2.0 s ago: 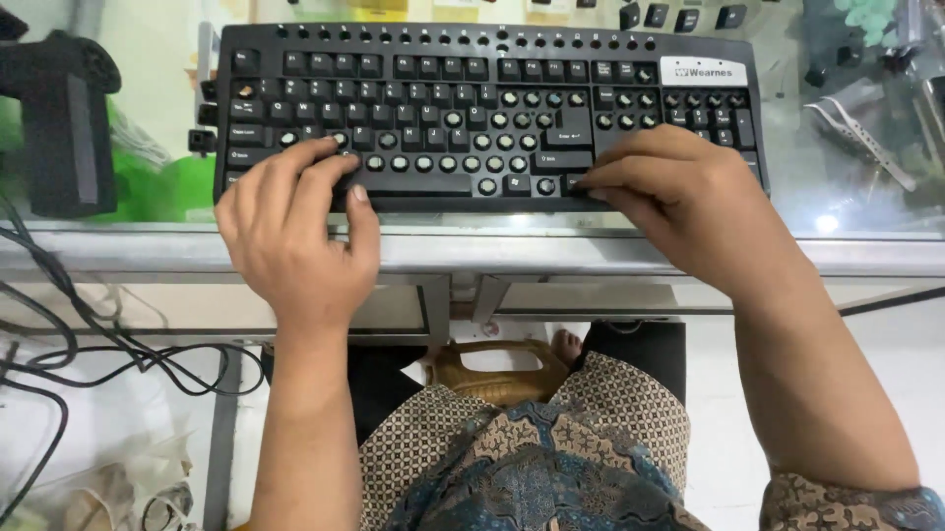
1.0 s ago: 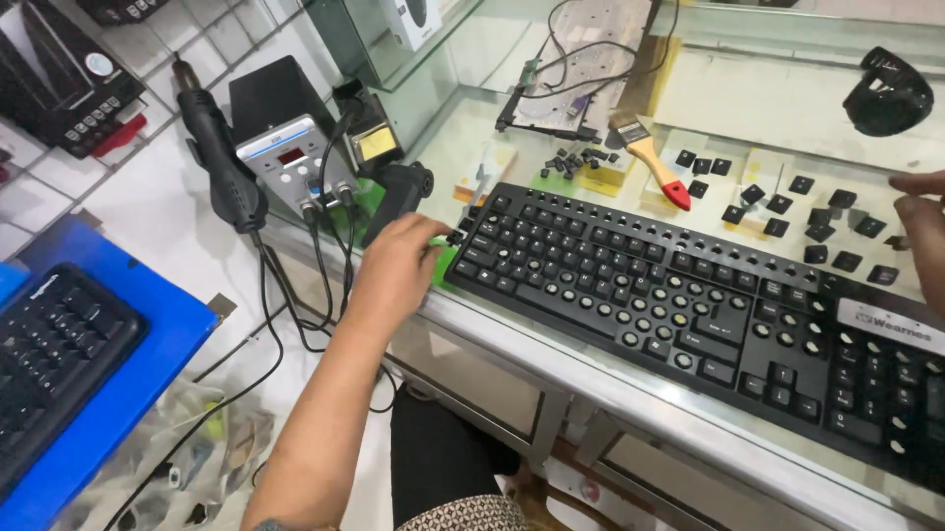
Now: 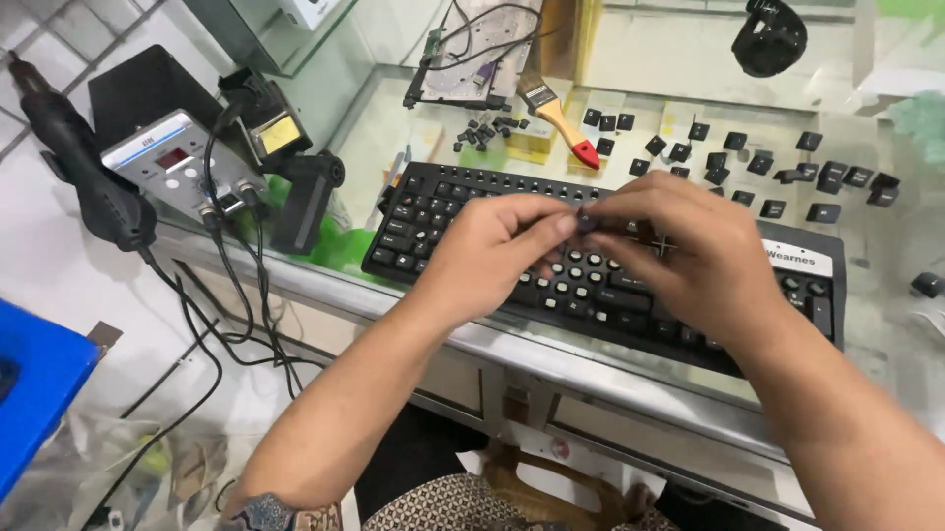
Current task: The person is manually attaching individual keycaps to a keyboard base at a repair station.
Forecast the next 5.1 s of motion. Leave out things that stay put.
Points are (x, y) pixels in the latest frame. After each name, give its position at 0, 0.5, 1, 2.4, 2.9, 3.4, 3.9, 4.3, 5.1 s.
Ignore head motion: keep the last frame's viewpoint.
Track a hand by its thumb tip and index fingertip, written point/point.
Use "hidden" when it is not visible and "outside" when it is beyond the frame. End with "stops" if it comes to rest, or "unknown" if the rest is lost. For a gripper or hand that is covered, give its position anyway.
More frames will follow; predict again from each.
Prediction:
black keycap: (585, 221) (618, 211) (422, 226) (423, 228) (423, 231) hidden hidden hidden hidden
black keycap: hidden hidden hidden hidden hidden (383, 205) (425, 217) (542, 249) (785, 193)
left hand: (565, 224)/(584, 224) (607, 216)/(616, 204) (416, 240)/(418, 224) (413, 242)/(424, 234) (410, 241)/(424, 232) (392, 223)/(390, 202) (419, 215)/(431, 203) (533, 250)/(533, 242) (360, 159)/(368, 155)
right hand: (586, 252)/(587, 213) (625, 217)/(637, 191) (593, 242)/(589, 195) (593, 260)/(590, 191) (593, 263)/(590, 193) (614, 266)/(606, 212) (586, 270)/(567, 221) (556, 282)/(548, 244) (794, 200)/(798, 193)

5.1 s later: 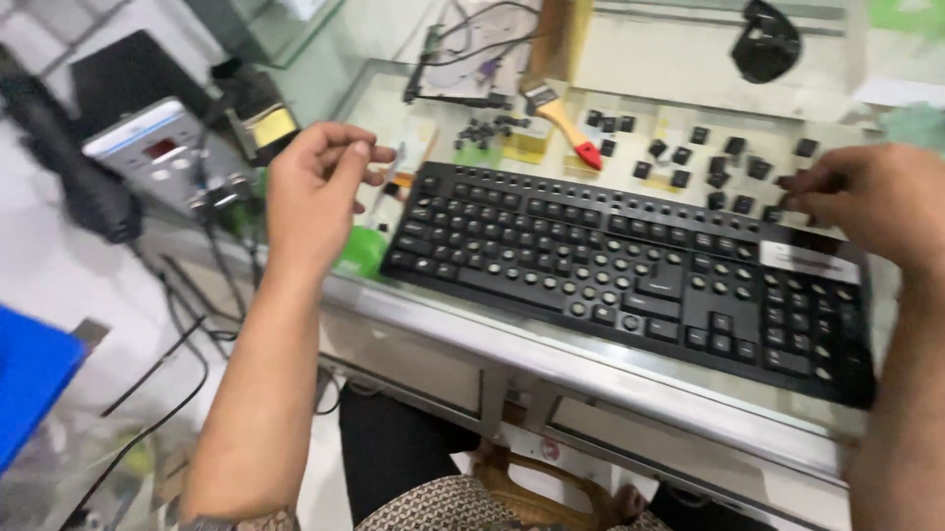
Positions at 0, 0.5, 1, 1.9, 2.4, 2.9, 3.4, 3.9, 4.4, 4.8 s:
black keycap: (391, 189) (385, 180) (592, 233) (652, 212) (609, 233) (610, 240) (605, 243) hidden hidden hidden
left hand: (366, 149)/(373, 146) (396, 187)/(391, 180) (573, 243)/(585, 218) (453, 157)/(467, 144) (411, 190)/(427, 183) (415, 195)/(427, 188) (425, 201)/(431, 198) (415, 205)/(430, 200) (418, 206)/(432, 202) (423, 204)/(433, 202)
right hand: (793, 205)/(796, 197) (774, 160)/(776, 153) (609, 260)/(604, 219) (666, 222)/(660, 203) (618, 248)/(612, 229) (616, 244)/(617, 237) (609, 247)/(609, 246) (680, 201)/(665, 194) (759, 175)/(751, 162) (718, 200)/(711, 196)

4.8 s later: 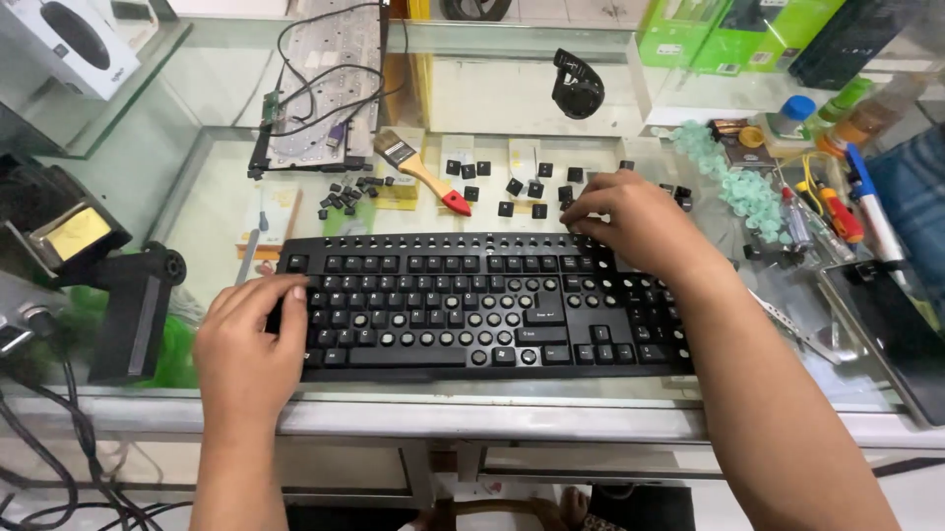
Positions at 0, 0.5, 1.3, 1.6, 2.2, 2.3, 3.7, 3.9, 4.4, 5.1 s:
black keycap: hidden hidden (683, 191) (675, 168) (692, 181) (692, 173) hidden hidden hidden hidden
left hand: (296, 289)/(307, 285) (295, 289)/(307, 287) (284, 291)/(300, 283) (285, 292)/(302, 284) (285, 292)/(302, 285) (284, 292)/(301, 285) (200, 160)/(219, 147) (177, 170)/(200, 163) (255, 160)/(236, 169) (276, 192)/(303, 178)
right hand: (577, 225)/(571, 222) (626, 176)/(621, 165) (707, 185)/(694, 178) (678, 171)/(665, 158) (691, 180)/(687, 178) (698, 179)/(687, 166) (673, 178)/(674, 165) (677, 148)/(671, 141) (647, 146)/(644, 138) (655, 151)/(646, 146)

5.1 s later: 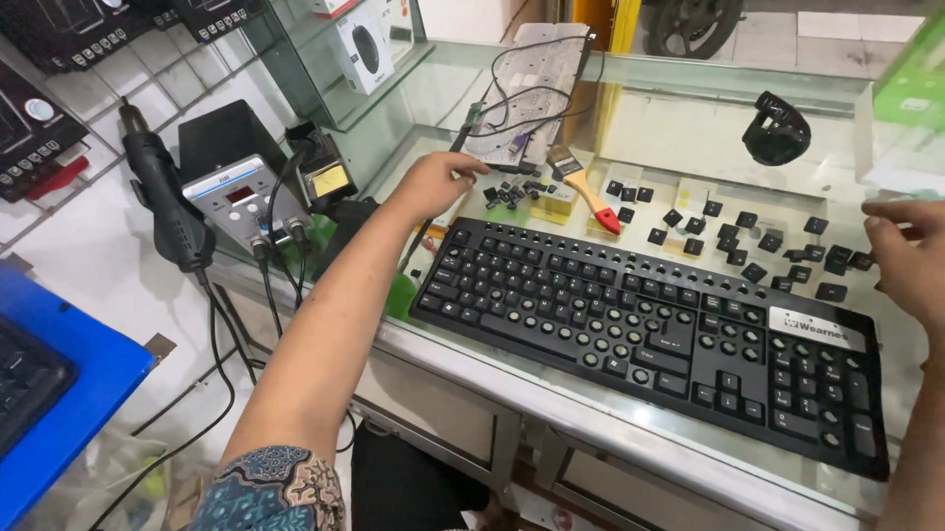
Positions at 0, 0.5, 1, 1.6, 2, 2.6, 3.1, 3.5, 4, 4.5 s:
black keycap: (475, 173) (480, 182) (636, 214) (692, 239) (681, 251) (561, 193) (590, 300) (587, 303) (594, 303) hidden
left hand: (466, 178)/(488, 172) (475, 176)/(488, 180) (623, 199)/(639, 208) (683, 231)/(696, 221) (671, 262)/(684, 254) (567, 202)/(571, 189) (587, 312)/(588, 301) (583, 309)/(589, 301) (571, 310)/(575, 313) (412, 183)/(428, 168)
right hand: (873, 214)/(862, 207) (871, 217)/(861, 216) (744, 252)/(737, 221) (696, 255)/(701, 237) (684, 261)/(701, 235) (656, 307)/(651, 259) (652, 317)/(644, 265) (653, 318)/(643, 265) (651, 318)/(641, 266) (680, 306)/(666, 261)

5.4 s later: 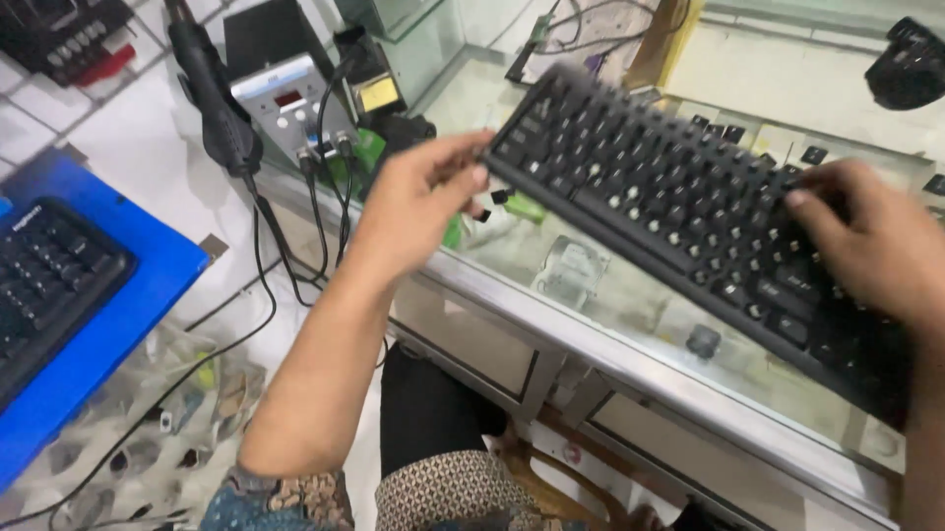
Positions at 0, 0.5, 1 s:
black Wearnes keyboard: (723, 229) (751, 194) (732, 236)
left hand: (479, 177)/(490, 137) (491, 215)/(500, 171) (475, 208)/(482, 214)
right hand: (795, 196)/(801, 187) (875, 159)/(861, 179) (827, 182)/(820, 197)

